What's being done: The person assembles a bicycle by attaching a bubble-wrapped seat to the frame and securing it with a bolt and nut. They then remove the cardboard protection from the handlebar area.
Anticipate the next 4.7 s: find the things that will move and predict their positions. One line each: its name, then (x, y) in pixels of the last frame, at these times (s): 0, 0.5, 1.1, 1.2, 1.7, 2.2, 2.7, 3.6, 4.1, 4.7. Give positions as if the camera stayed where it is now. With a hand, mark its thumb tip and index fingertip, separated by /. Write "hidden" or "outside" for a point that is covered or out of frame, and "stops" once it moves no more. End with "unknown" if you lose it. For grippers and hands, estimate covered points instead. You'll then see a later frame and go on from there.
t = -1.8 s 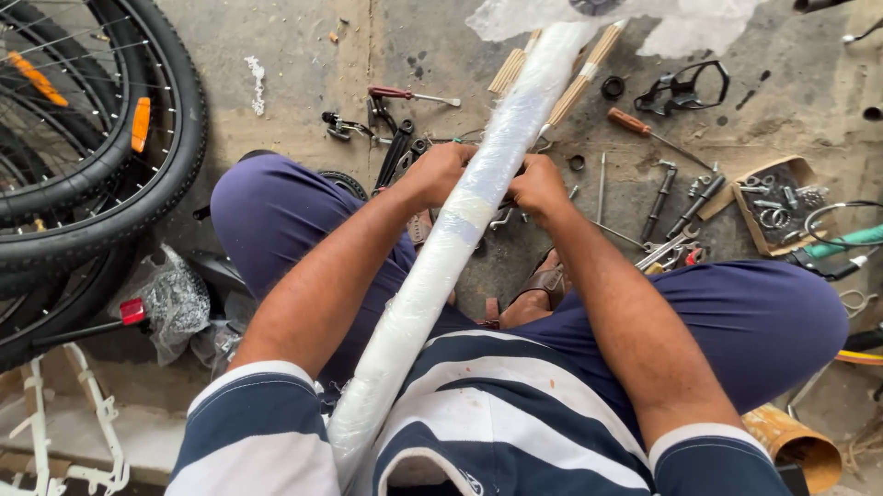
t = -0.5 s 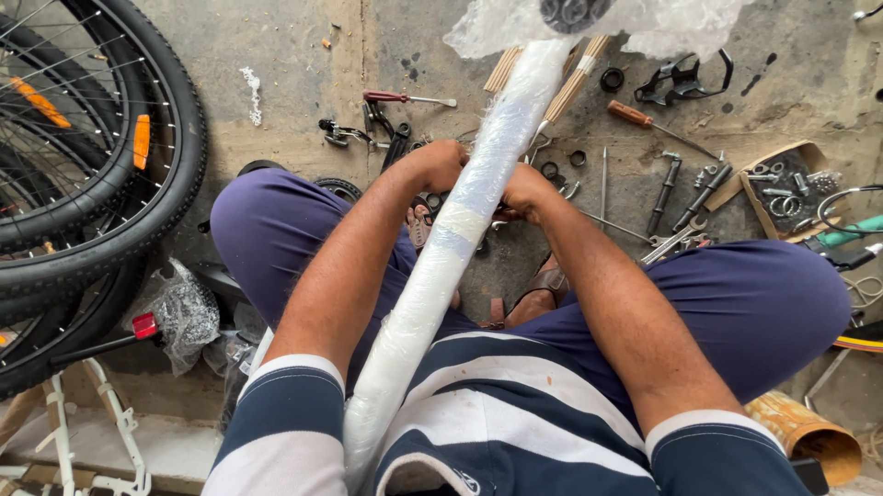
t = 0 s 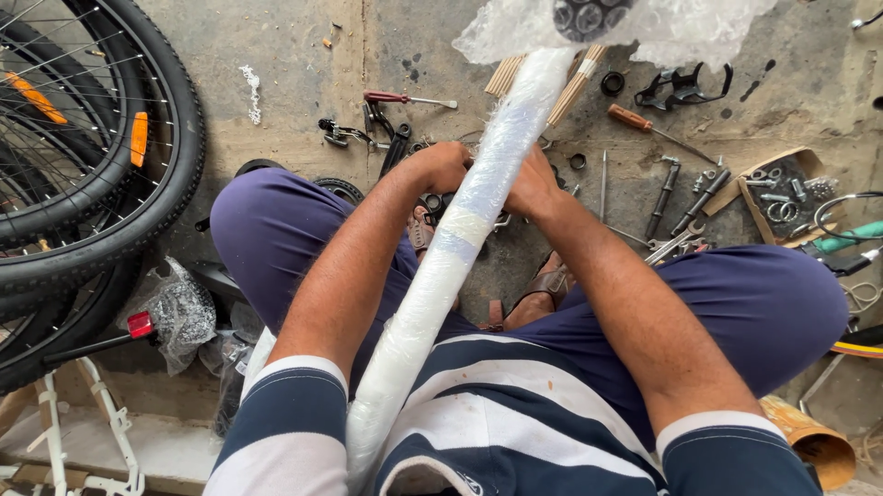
black bottle cage: hidden (447, 205) (449, 203) (450, 201) (466, 174) (467, 183) stops
left hand: (474, 186)/(468, 177) (480, 181)/(482, 176) (478, 177)/(480, 171) (478, 177)/(484, 171) (494, 200)/(468, 146) (473, 153)/(475, 154) (481, 148)/(485, 149) (479, 157)/(485, 161) stops
right hand: (477, 175)/(485, 169) (483, 206)/(478, 196) (489, 208)/(483, 195) (490, 208)/(483, 195) (485, 207)/(482, 190) (485, 206)/(490, 194) (493, 208)/(493, 193) (491, 209)/(488, 198) (491, 208)/(489, 196) (500, 204)/(491, 195)

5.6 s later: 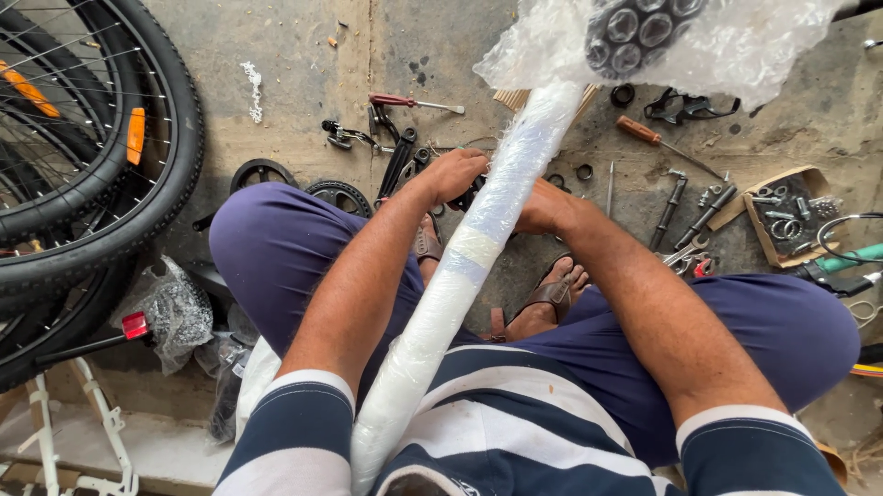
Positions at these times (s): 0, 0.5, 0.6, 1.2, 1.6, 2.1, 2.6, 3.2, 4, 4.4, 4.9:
white bicycle frame in plastic wrap with saddle: (475, 247) (477, 247) (476, 249) (478, 249) (449, 259) (415, 264) (447, 281) (483, 230) (498, 234) (505, 234) (507, 234)
black bottle cage: (469, 196) (471, 197) (471, 196) (471, 194) (481, 201) (494, 211) hidden hidden (486, 189) (487, 195) (491, 194)
left hand: (482, 171)/(489, 171) (483, 170)/(491, 169) (485, 169)/(492, 168) (486, 167)/(493, 169) (485, 184)/(498, 177) (465, 185)/(472, 181) (471, 225)/(464, 207) (485, 217)/(472, 196) (494, 214)/(478, 195) stops
right hand: (492, 221)/(488, 206) (494, 222)/(493, 209) (493, 221)/(492, 208) (492, 220)/(490, 206) (489, 218)/(480, 205) (625, 137)/(632, 133) (726, 164)/(733, 168) (571, 221)/(562, 205) (486, 255)/(493, 238) (478, 269)/(490, 253) (480, 273)/(491, 257)

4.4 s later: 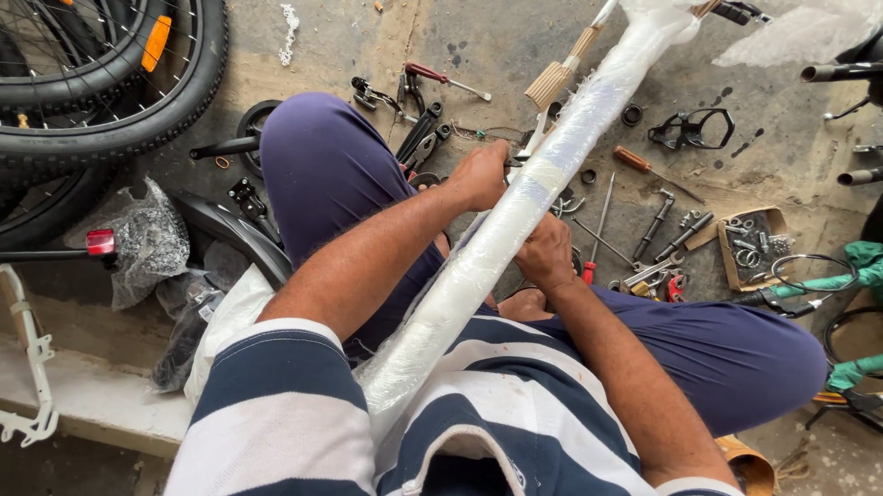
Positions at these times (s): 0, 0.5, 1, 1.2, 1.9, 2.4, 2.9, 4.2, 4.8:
left hand: (516, 192)/(501, 167) (509, 190)/(503, 170) (505, 189)/(499, 169) (504, 193)/(498, 169) (497, 184)/(500, 171) stops
right hand: (496, 231)/(508, 219) (496, 236)/(507, 224) (498, 236)/(509, 224) (498, 237)/(505, 228) (499, 223)/(505, 215) (495, 217)/(499, 207) stops

